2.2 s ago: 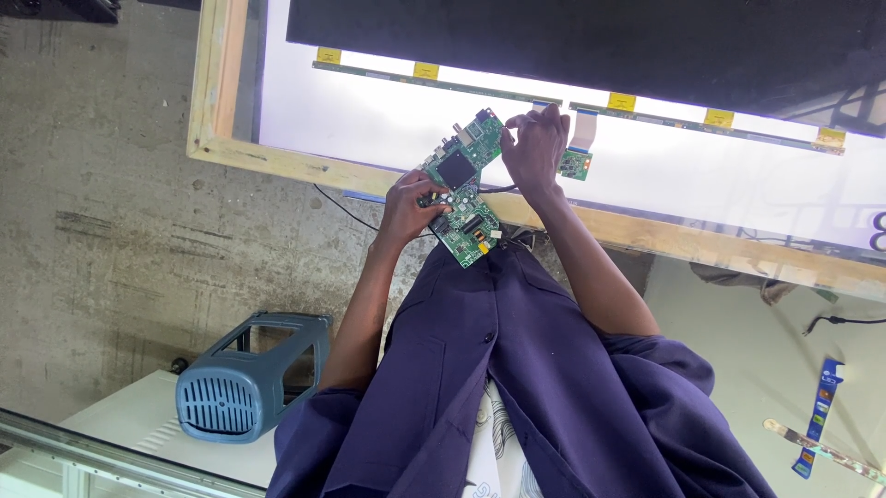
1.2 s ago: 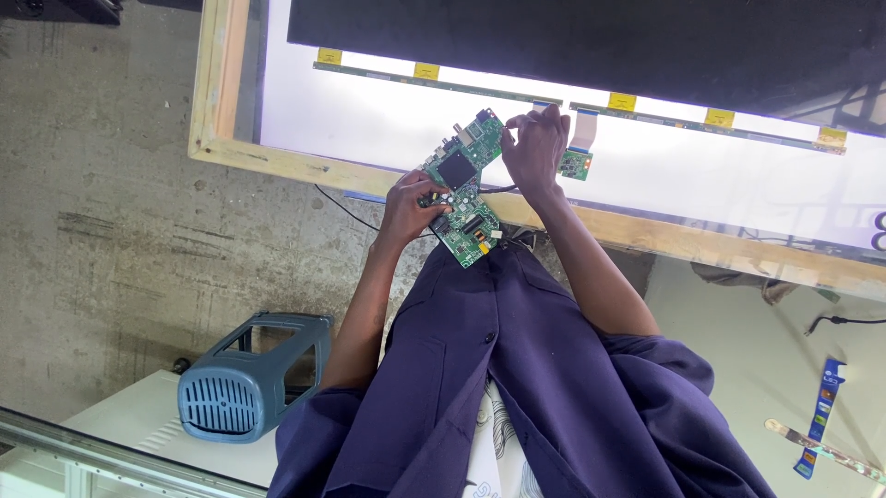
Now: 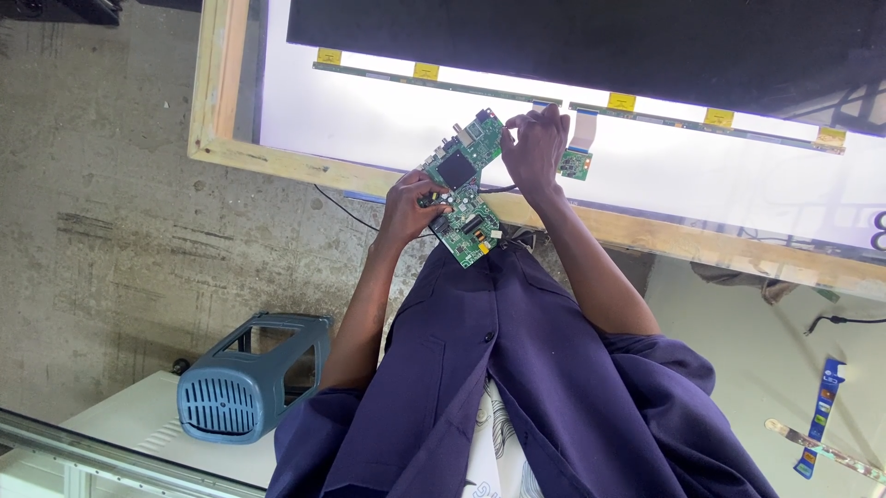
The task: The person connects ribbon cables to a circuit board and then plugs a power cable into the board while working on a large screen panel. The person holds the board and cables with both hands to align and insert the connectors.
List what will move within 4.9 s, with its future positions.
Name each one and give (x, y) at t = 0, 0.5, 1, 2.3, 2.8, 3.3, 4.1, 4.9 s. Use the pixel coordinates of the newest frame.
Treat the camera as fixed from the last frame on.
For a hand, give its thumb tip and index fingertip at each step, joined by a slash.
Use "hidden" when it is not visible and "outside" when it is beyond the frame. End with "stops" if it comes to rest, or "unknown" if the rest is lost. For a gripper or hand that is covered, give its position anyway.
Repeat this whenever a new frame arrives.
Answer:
power cable with white connector: (509, 238) (509, 238) (509, 238) (505, 238) (506, 239) (507, 240) (528, 247) (650, 253)
right hand: (509, 132)/(509, 129) (509, 133)/(509, 129) (508, 131)/(509, 127) (500, 234)/(501, 238) (500, 236)/(502, 240) (502, 236)/(502, 238) (540, 265)/(533, 248) (759, 262)/(739, 256)

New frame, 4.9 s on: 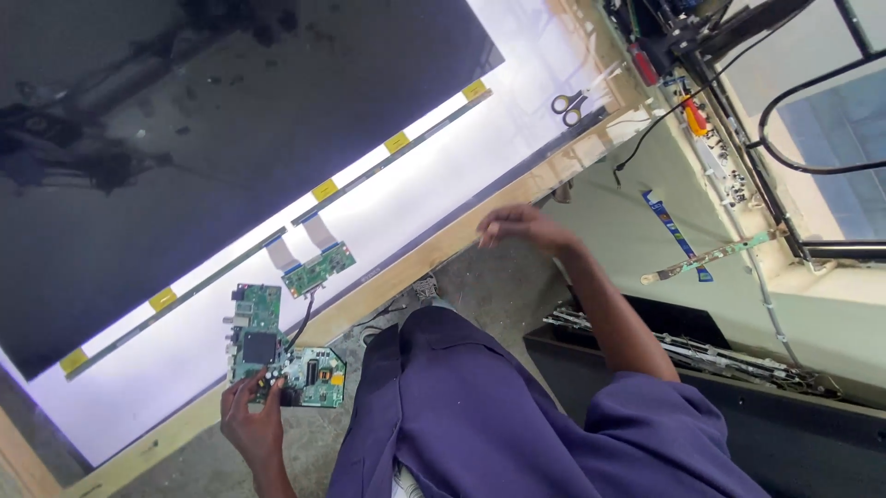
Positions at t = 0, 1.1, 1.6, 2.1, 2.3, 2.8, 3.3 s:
right hand: (489, 230)/(478, 235) (664, 97)/(664, 88) (682, 97)/(678, 94) (686, 97)/(676, 110) (678, 94)/(679, 92) (667, 89)/(666, 83) (668, 99)/(667, 102)

